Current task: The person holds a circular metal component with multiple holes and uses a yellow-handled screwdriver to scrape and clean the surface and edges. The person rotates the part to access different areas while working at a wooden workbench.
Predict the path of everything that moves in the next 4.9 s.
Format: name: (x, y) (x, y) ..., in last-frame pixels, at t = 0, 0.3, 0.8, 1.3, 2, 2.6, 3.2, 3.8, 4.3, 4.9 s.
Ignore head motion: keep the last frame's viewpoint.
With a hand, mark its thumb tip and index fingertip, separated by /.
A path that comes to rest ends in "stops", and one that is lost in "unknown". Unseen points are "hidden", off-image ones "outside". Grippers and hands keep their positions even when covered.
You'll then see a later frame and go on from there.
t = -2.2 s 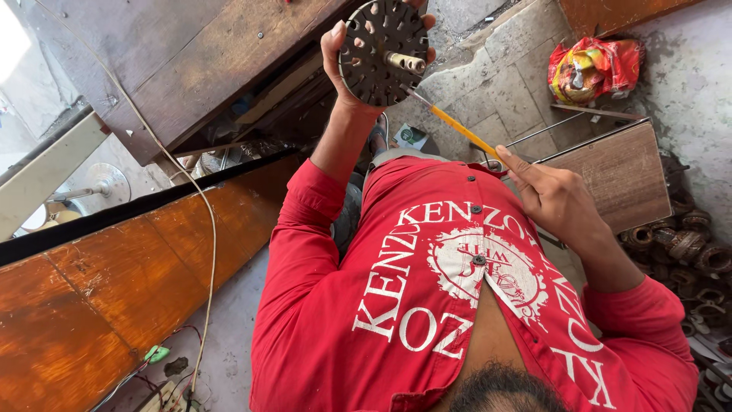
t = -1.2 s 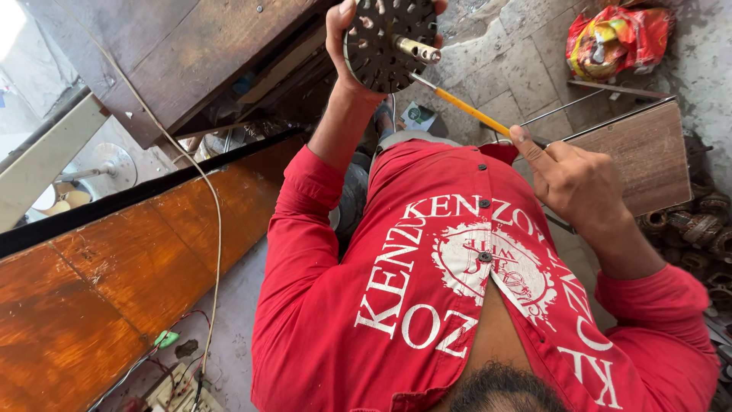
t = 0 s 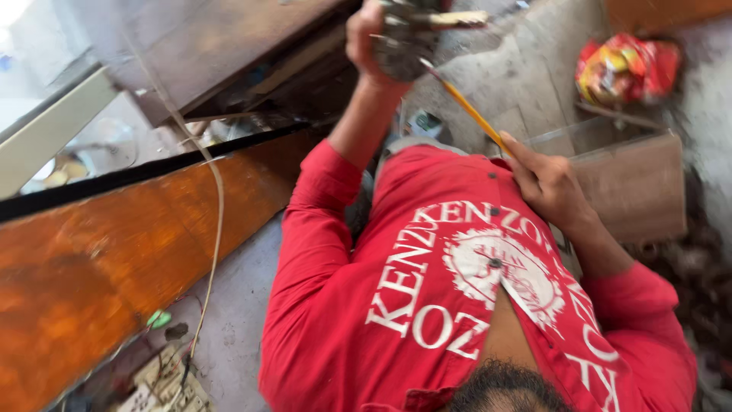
round slotted metal stator with shaft: (407, 32) (467, 20) (503, 89) (509, 121) (446, 77) (431, 42) (394, 29) (413, 33) (382, 28) (403, 25)
yellow-handled brush-like tool: (474, 113) (528, 123) (616, 97) (569, 47) (528, 98) (494, 140) (479, 117) (474, 131) stops
left hand: (384, 14)/outside outside (480, 48)/(535, 42) (467, 56)/(546, 69) (407, 50)/(466, 35) (407, 51)/outside (389, 59)/outside (405, 86)/outside (376, 85)/(377, 72) (371, 45)/outside
right hand: (516, 167)/(511, 138) (564, 177)/(564, 151) (573, 127)/(599, 97) (521, 119)/(533, 116) (543, 153)/(539, 125) (529, 197)/(522, 164) (509, 187)/(510, 147) (517, 199)/(505, 161) (514, 195)/(510, 155) (524, 194)/(517, 160)

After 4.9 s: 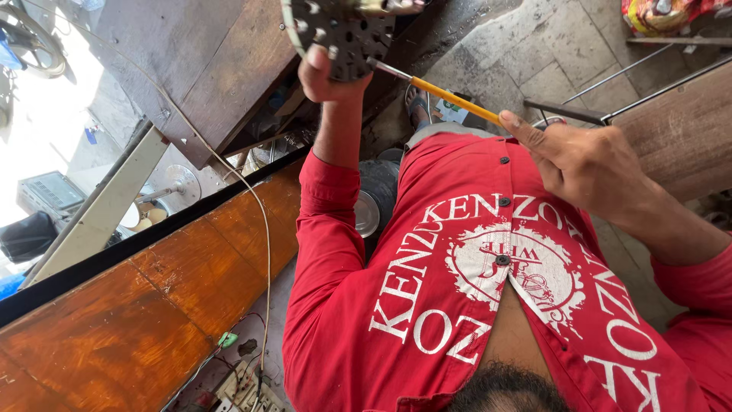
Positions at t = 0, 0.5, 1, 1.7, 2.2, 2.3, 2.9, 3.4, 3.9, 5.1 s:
round slotted metal stator with shaft: (339, 25) (368, 50) (348, 36) (342, 32) (378, 32) (380, 37) (404, 34) (481, 50) (496, 83) (408, 70)
yellow-handled brush-like tool: (455, 100) (462, 117) (464, 114) (456, 113) (473, 108) (467, 123) (497, 108) (529, 78) (600, 37) (498, 107)
left hand: (317, 58)/(329, 0) (404, 118)/(345, 66) (384, 115)/(305, 51) (349, 105)/(279, 20) (345, 63)/(365, 7) (351, 60)/(368, 8) (341, 32)/(390, 29) (414, 44)/(455, 25) (453, 120)/(470, 81) (398, 102)/(395, 59)
right hand: (534, 148)/(508, 116) (538, 187)/(516, 139) (532, 171)/(511, 128) (534, 168)/(512, 129) (553, 158)/(519, 122) (528, 175)/(507, 140) (531, 171)/(535, 126) (509, 74)/(521, 54) (549, 67)/(545, 67) (560, 164)/(538, 129)

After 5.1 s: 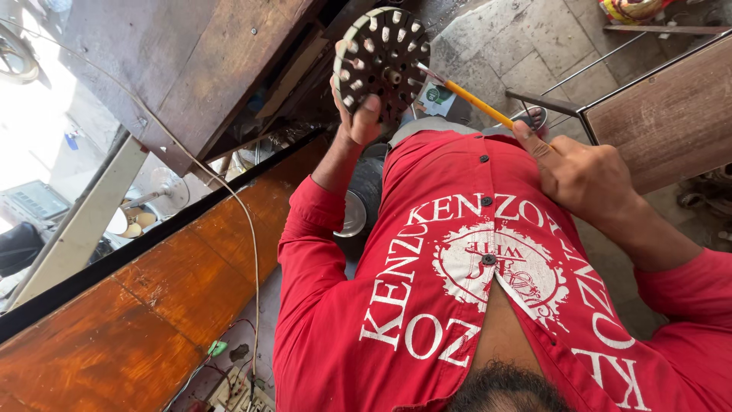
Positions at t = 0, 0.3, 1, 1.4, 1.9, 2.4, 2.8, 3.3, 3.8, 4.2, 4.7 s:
round slotted metal stator with shaft: (383, 69) (390, 67) (371, 51) (378, 53) (396, 59) (369, 45) (377, 47) (394, 46) (379, 32) (353, 15) (381, 31)
yellow-handled brush-like tool: (477, 103) (481, 107) (480, 99) (515, 99) (486, 107) (480, 118) (471, 94) (471, 96) (470, 88) (473, 76) (508, 88)
left hand: (375, 102)/(370, 59) (387, 100)/(376, 57) (362, 78)/(352, 51) (350, 70)/(352, 30) (369, 67)/(377, 38) (359, 76)/(357, 70) (381, 82)/(372, 35) (401, 79)/(390, 35) (394, 62)/(381, 36) (366, 56)/(340, 28) (355, 57)/(346, 36)
right hand: (541, 157)/(518, 123) (537, 165)/(520, 128) (533, 146)/(509, 116) (589, 132)/(544, 105) (550, 149)/(531, 123) (536, 168)/(518, 135) (529, 153)/(513, 115) (522, 150)/(506, 116) (511, 151)/(502, 110) (524, 142)/(514, 98) (585, 133)/(546, 103)

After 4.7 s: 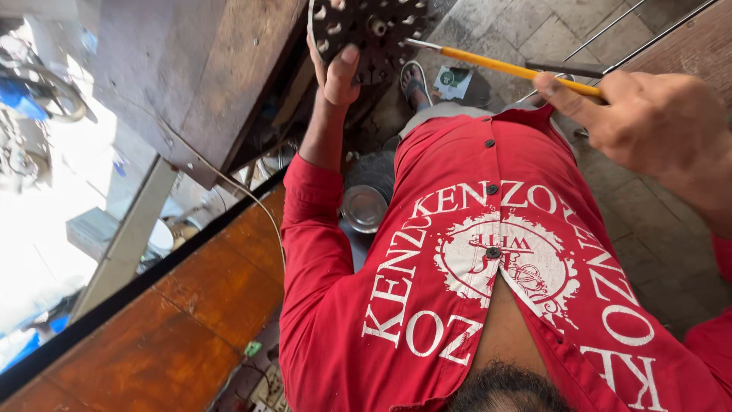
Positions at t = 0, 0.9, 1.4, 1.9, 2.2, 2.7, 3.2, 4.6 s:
round slotted metal stator with shaft: (371, 27) (391, 47) (370, 31) (371, 26) (369, 29) (361, 23) (364, 30) (361, 24)
yellow-handled brush-like tool: (503, 66) (483, 82) (475, 89) (477, 90) (476, 85) (464, 80) (470, 90) (460, 88)
left hand: (350, 58)/(335, 39) (369, 58)/(367, 26) (361, 58)/(358, 53) (365, 55)/(361, 55) (364, 57)/(360, 58) (363, 52)/(353, 50) (369, 52)/(358, 38) (364, 38)/(351, 41)
right hand: (596, 103)/(545, 77) (563, 115)/(528, 93) (547, 132)/(521, 100) (563, 140)/(522, 104) (562, 138)/(521, 102) (534, 128)/(513, 96) (519, 134)/(504, 101) (514, 138)/(493, 105)

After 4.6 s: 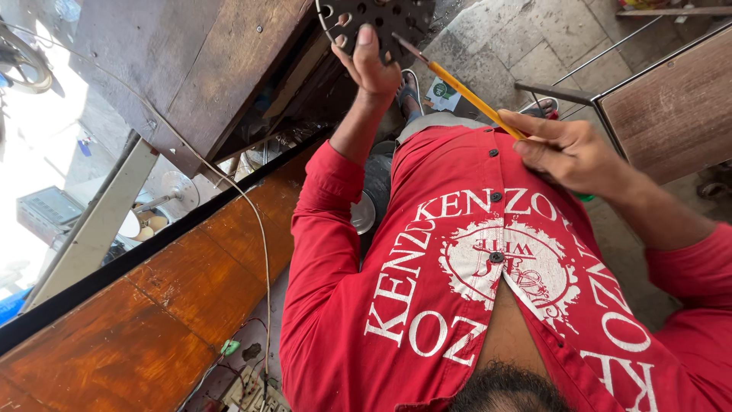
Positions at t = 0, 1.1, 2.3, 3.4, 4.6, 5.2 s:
round slotted metal stator with shaft: (376, 17) (359, 9) (375, 21) (412, 15) (418, 39) (381, 21)
yellow-handled brush-like tool: (469, 95) (470, 94) (485, 107) (469, 125) (476, 114) (461, 104)
left hand: (376, 33)/(366, 33) (384, 32)/outside (380, 54)/(362, 41) (348, 31)/(383, 5) (374, 57)/(398, 28) (373, 48)/outside
right hand: (516, 149)/(500, 115) (522, 162)/(498, 118) (543, 160)/(526, 126) (530, 172)/(511, 139) (533, 166)/(510, 133) (507, 156)/(486, 124)

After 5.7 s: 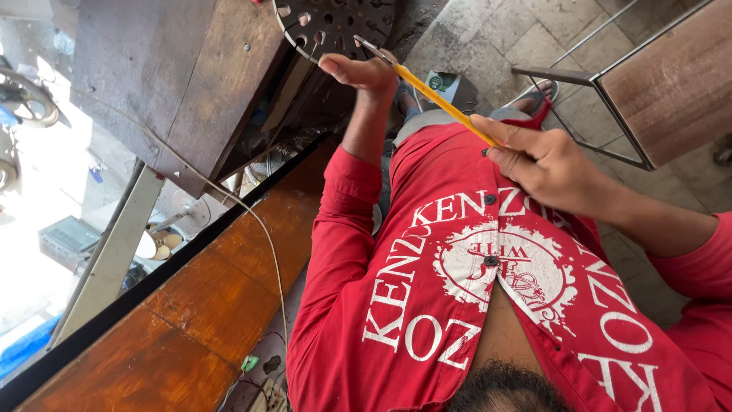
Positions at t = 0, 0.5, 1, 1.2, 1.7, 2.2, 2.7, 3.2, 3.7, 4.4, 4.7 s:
round slotted metal stator with shaft: (334, 17) (359, 26) (340, 31) (340, 30) (353, 23) (376, 26) (370, 19) (364, 18) (371, 20) (380, 36) (420, 69)
yellow-handled brush-like tool: (440, 102) (443, 102) (425, 95) (443, 88) (441, 77) (471, 88) (464, 77) (471, 54) (454, 85) (490, 69) (553, 28)
left hand: (343, 60)/(333, 22) (357, 69)/(339, 16) (341, 80)/(321, 5) (351, 79)/outside (353, 70)/outside (385, 60)/outside (365, 64)/outside (350, 52)/(345, 19) (341, 68)/(362, 17) (330, 23)/(338, 4) (365, 34)/(387, 19)
right hand: (496, 156)/(476, 122) (516, 150)/(492, 115) (487, 143)/(467, 106) (517, 139)/(494, 106) (524, 128)/(490, 89) (542, 141)/(517, 99) (541, 113)/(500, 82) (541, 90)/(503, 65) (522, 134)/(495, 96) (585, 98)/(528, 73) (517, 66)/(543, 0)

